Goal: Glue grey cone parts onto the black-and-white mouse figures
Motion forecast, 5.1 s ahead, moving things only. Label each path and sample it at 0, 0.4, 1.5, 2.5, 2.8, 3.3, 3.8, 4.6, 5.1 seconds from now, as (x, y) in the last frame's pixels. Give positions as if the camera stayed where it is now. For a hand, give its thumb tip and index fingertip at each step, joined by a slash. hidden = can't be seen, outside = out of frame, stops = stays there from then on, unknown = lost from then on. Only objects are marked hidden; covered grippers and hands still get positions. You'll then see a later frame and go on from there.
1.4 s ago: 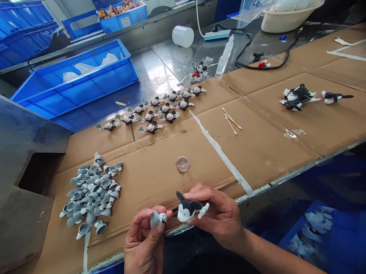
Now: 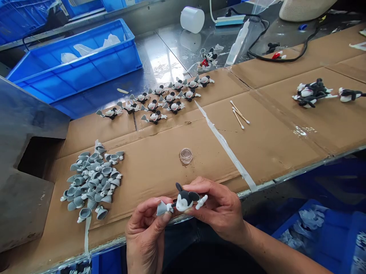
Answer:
black-and-white mouse figure: (185, 199) (185, 202) (186, 205) stops
left hand: (167, 210)/(156, 200) (173, 211)/(160, 204) (172, 216)/(160, 206) (173, 217)/(161, 210) (173, 216)/(161, 207) (173, 218)/(162, 210) (173, 217)/(161, 209) (174, 218)/(161, 209) (176, 219)/(160, 208)
right hand: (185, 209)/(183, 191) (185, 211)/(183, 191) (187, 211)/(184, 199) stops

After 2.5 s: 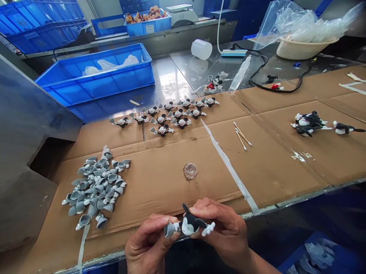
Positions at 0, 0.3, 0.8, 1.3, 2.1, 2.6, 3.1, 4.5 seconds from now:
black-and-white mouse figure: (191, 223) (191, 223) (191, 223) (191, 223) (190, 224) (190, 224) (189, 227) (161, 250)
grey cone part with white glove: (171, 228) (171, 229) (171, 228) (170, 228) (171, 228) (171, 229) (163, 231) (133, 269)
left hand: (176, 234)/(166, 224) (176, 232)/(166, 221) (176, 235)/(166, 224) (176, 233)/(165, 223) (177, 234)/(165, 222) (181, 235)/(164, 222) (175, 254)/(156, 208) outside/(127, 252)
right hand: (190, 228)/(190, 215) (190, 228)/(189, 215) (190, 228)/(190, 214) (190, 229)/(190, 215) (191, 228)/(191, 214) (190, 228)/(189, 215) (187, 240)/(190, 218) (153, 268)/(159, 252)

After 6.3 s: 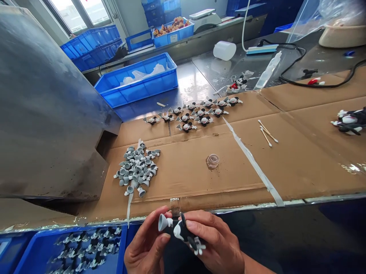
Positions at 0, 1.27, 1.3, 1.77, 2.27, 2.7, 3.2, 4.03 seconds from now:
black-and-white mouse figure: (184, 231) (185, 234) (185, 234) (184, 233) (187, 230) (185, 229) (183, 235) (175, 234)
grey cone part with white glove: (165, 222) (166, 228) (166, 228) (166, 227) (167, 224) (166, 223) (164, 234) hidden
left hand: (168, 235)/(152, 215) (168, 228)/(165, 223) (168, 228)/(165, 223) (169, 230)/(163, 223) (172, 238)/(155, 211) (166, 243)/(152, 212) (167, 234)/(162, 225) unknown
right hand: (190, 236)/(186, 225) (194, 240)/(186, 229) (194, 241)/(186, 229) (195, 240)/(186, 228) (197, 236)/(191, 226) (192, 235)/(189, 225) (194, 240)/(184, 230) (177, 239)/(177, 229)

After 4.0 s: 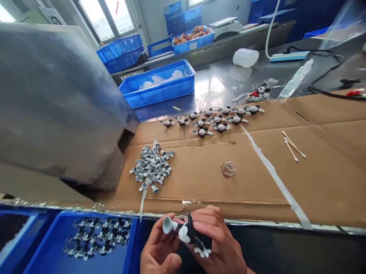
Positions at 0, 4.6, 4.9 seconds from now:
black-and-white mouse figure: hidden (313, 233) (283, 217)
grey cone part with white glove: hidden (223, 208) (214, 202)
right hand: (193, 239)/(194, 228) (333, 238)/(304, 219) (291, 220)/(274, 204)

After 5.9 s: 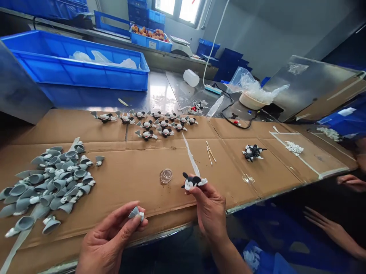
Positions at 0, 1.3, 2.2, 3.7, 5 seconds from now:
black-and-white mouse figure: (192, 182) (177, 167) (173, 167) (188, 203) (176, 208)
grey cone part with white glove: (136, 214) (134, 215) (133, 217) (150, 214) (154, 218)
left hand: (140, 214)/(135, 203) (141, 218)/(137, 205) (141, 218)/(137, 207) (156, 215)/(149, 205) (157, 220)/(147, 213)
right hand: (188, 183)/(190, 179) (174, 171)/(177, 173) (173, 170)/(172, 170) (190, 207)/(186, 195) (174, 217)/(173, 199)

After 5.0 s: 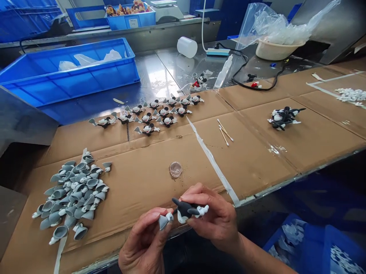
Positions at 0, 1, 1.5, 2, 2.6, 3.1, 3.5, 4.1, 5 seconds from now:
black-and-white mouse figure: (186, 210) (194, 208) (190, 212) (185, 212) (183, 214) (182, 215) stops
grey cone part with white glove: (165, 221) (153, 224) (166, 220) (166, 222) stops
left hand: (170, 222)/(156, 217) (158, 227)/(143, 219) (170, 224)/(161, 219) (171, 225)/(161, 221) (171, 225)/(162, 221) (173, 225)/(165, 221) (172, 227)/(164, 222) stops
right hand: (185, 220)/(181, 201) (198, 219)/(191, 198) (190, 220)/(184, 201) (185, 221)/(181, 204) (183, 223)/(179, 203) (182, 222)/(178, 206) stops

